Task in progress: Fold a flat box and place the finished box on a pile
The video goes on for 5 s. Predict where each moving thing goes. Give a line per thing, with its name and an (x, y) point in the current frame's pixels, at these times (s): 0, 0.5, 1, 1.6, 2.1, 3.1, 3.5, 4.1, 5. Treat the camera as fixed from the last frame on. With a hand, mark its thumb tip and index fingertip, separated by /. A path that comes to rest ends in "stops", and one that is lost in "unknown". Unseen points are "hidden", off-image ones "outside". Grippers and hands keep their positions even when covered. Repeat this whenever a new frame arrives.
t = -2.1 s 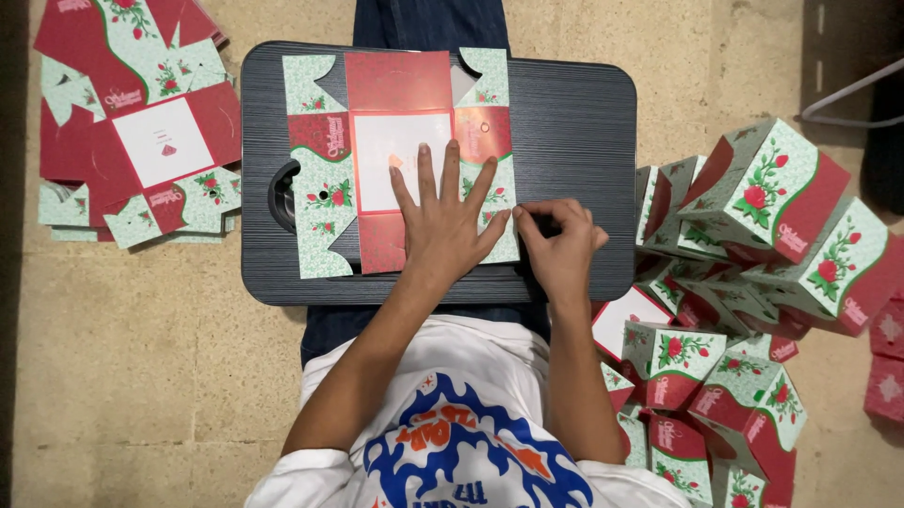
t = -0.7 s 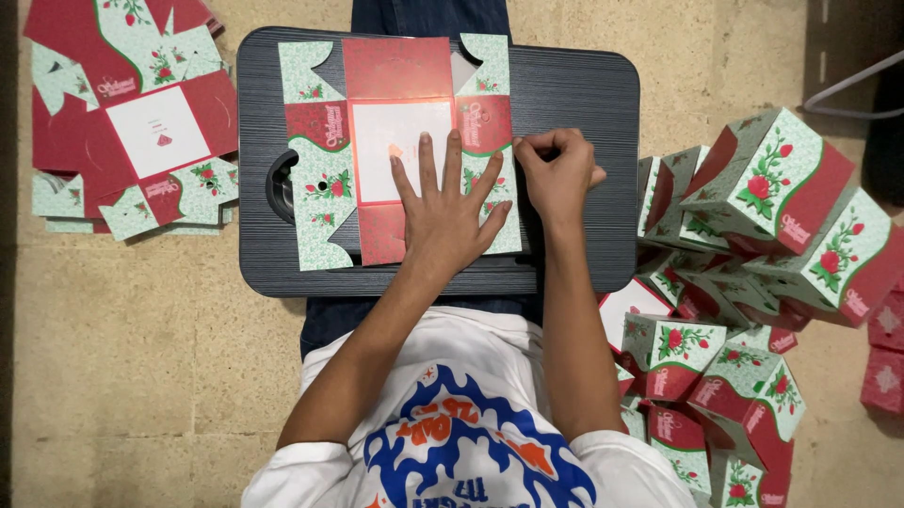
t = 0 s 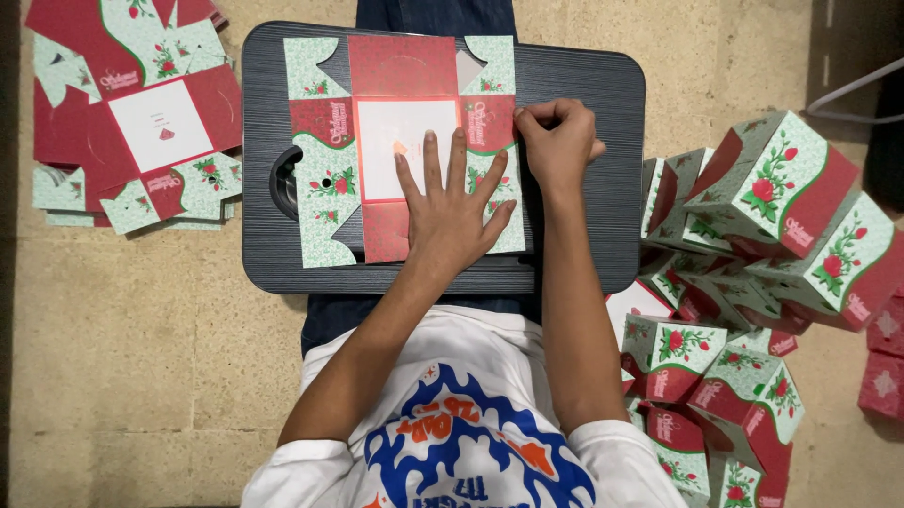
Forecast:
red and green floral flat box: (407, 147) (409, 147) (410, 149) (438, 132) (483, 198) (389, 187) (389, 182) (389, 179) (396, 184)
left hand: (511, 203)/(506, 154) (515, 200)/(506, 151) (405, 177)/(367, 136) (243, 242)/(242, 179) (528, 255)/(538, 213) (487, 180)/(481, 134) (489, 172)/(497, 135) (493, 166)/(501, 129) (448, 153)/(442, 77)
right hand: (517, 115)/(522, 115) (521, 88)/(522, 97) (489, 243)/(501, 207) (433, 293)/(467, 234) (419, 331)/(433, 326) (539, 144)/(547, 129) (549, 163)/(529, 151) (516, 157)/(506, 136) (591, 150)/(560, 133)

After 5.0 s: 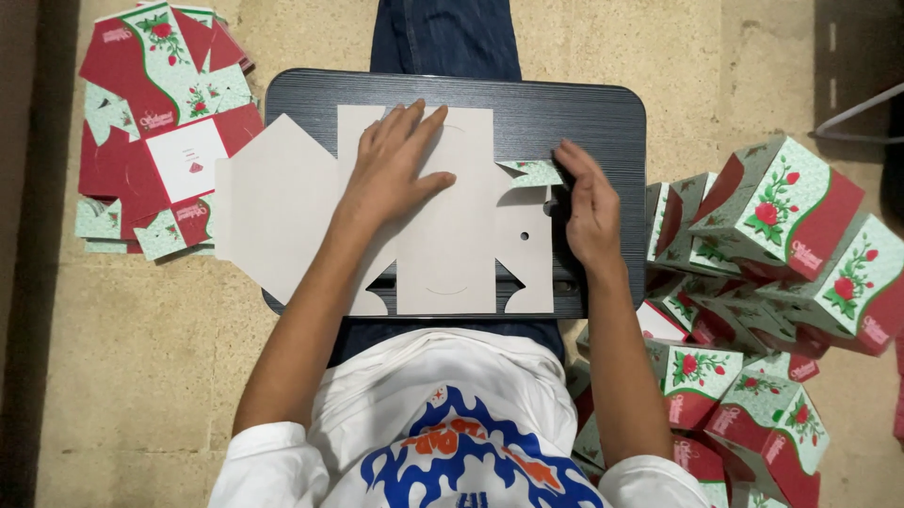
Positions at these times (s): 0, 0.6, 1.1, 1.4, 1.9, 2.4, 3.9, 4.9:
red and green floral flat box: (401, 209) (426, 203) (431, 209) (431, 211) (430, 211) (429, 212) (477, 201) (485, 202)
left hand: (449, 179)/(443, 111) (473, 174)/(463, 69) (500, 209)/(487, 175) (488, 221)/(479, 198) (457, 198)/(448, 163) (465, 194)/(453, 159) (453, 186)/(430, 138) (434, 190)/(444, 163)
right hand: (583, 174)/(555, 159) (521, 180)/(519, 152) (526, 171)/(518, 131) (487, 182)/(479, 156) (460, 196)/(464, 158) (474, 187)/(484, 154) (498, 178)/(482, 182) (437, 178)/(436, 143)

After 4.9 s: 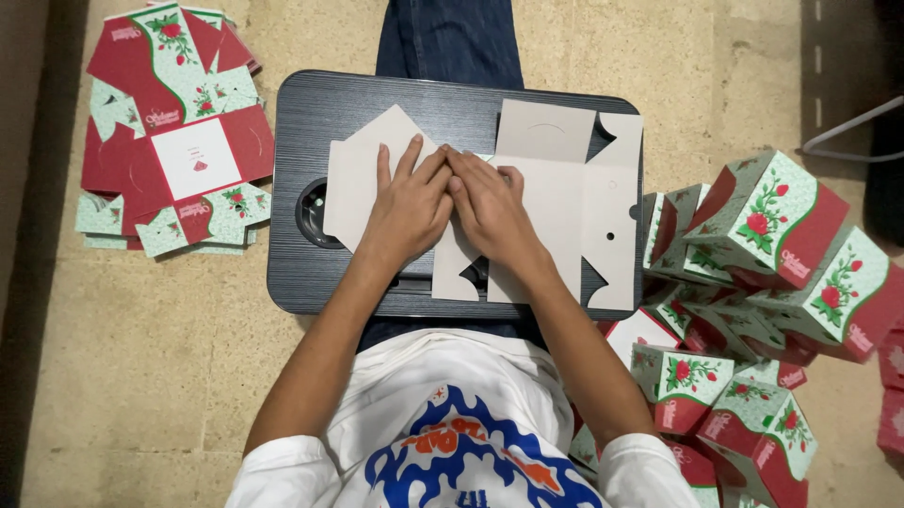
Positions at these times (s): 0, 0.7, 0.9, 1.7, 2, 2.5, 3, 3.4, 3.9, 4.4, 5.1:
red and green floral flat box: (497, 206) (499, 200) (499, 199) (532, 171) (531, 173) (537, 171) (535, 169) (536, 169) (539, 170) (525, 177) (522, 188)
left hand: (447, 193)/(456, 167) (449, 186)/(454, 156) (449, 186)/(455, 157) (394, 195)/(373, 136) (403, 203)/(399, 160) (406, 219)/(415, 203) (413, 220)/(418, 193) (411, 217)/(417, 187) (412, 220)/(417, 190) (396, 212)/(394, 211) (481, 338)/(475, 314)
right hand: (451, 182)/(450, 148) (488, 165)/(504, 137) (499, 164)/(509, 139) (454, 156)/(456, 130) (461, 169)/(448, 140) (405, 210)/(402, 166) (417, 192)/(427, 146) (450, 177)/(463, 136) (481, 168)/(483, 140) (580, 227)/(557, 213) (634, 237)/(570, 216)

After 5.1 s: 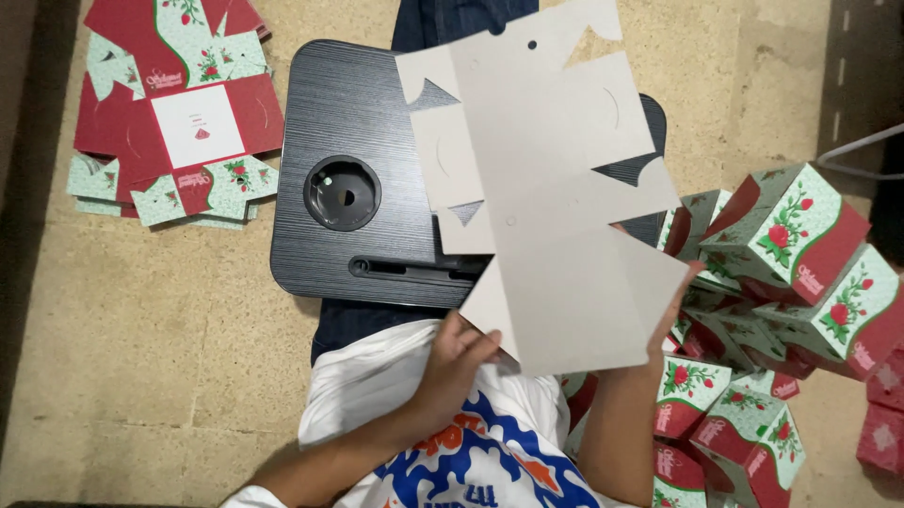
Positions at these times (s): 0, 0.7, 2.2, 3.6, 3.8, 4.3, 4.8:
red and green floral flat box: (548, 183) (503, 179) (573, 152) (578, 156) (576, 158) (554, 174) (550, 176)
left hand: (497, 335)/(489, 310) (612, 341)/(625, 379) (460, 185)/(443, 140) (463, 180)/(442, 138) (461, 173)/(439, 125) (444, 127)/(425, 129) (459, 164)/(438, 116)
right hand: (662, 241)/(593, 215) (639, 168)/(648, 120) (493, 114)/(466, 116) (496, 133)/(506, 97) (557, 125)/(536, 101) (597, 78)/(561, 71) (593, 76)/(568, 85)

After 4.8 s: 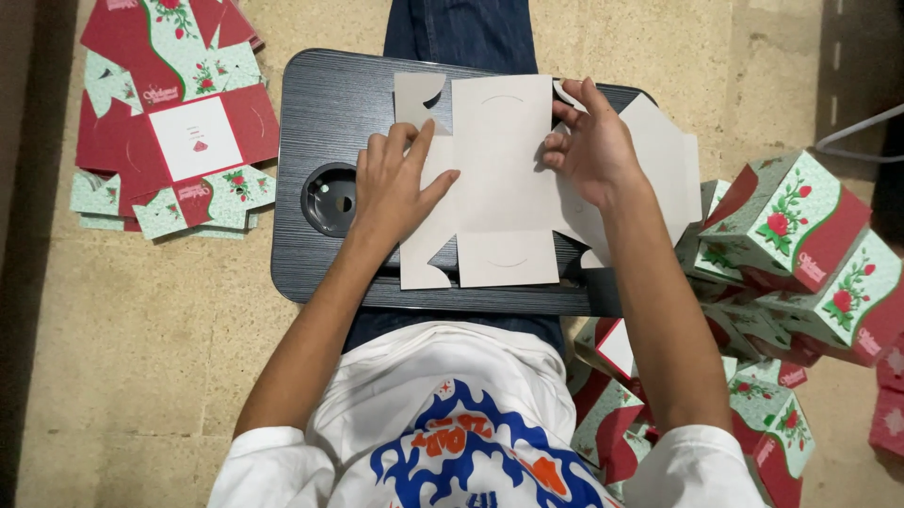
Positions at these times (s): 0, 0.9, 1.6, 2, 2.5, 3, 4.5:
red and green floral flat box: (545, 181) (538, 187) (545, 184) (543, 181) (542, 183) (543, 184) (516, 187)
left hand: (454, 172)/(431, 125) (449, 174)/(446, 127) (450, 181)/(459, 154) (447, 180)/(459, 149) (448, 177)/(456, 148) (446, 175)/(456, 148) (505, 173)/(500, 125)
right hand: (584, 80)/(560, 89) (589, 98)/(551, 142) (464, 155)/(477, 109) (459, 157)/(470, 121) (505, 149)/(509, 128) (543, 146)/(557, 126) (618, 110)/(601, 108)

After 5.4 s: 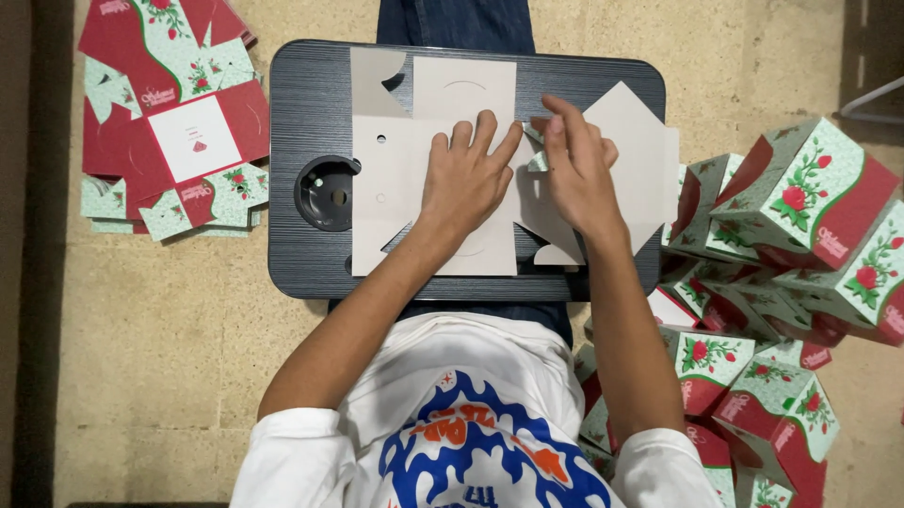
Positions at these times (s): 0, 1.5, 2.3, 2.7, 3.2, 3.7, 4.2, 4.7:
red and green floral flat box: (511, 169) (511, 170) (463, 184) (447, 180) (449, 175) stops
left hand: (502, 161)/(516, 126) (510, 159)/(517, 123) (494, 179)/(501, 169) (509, 162)/(506, 132) (508, 152)/(516, 134) stops
right hand: (556, 120)/(541, 101) (588, 136)/(598, 118) (600, 169)/(564, 149) (633, 111)/(612, 105) (571, 155)/(562, 178) (548, 140)/(557, 114) (549, 142)/(565, 114) (562, 142)/(571, 120)

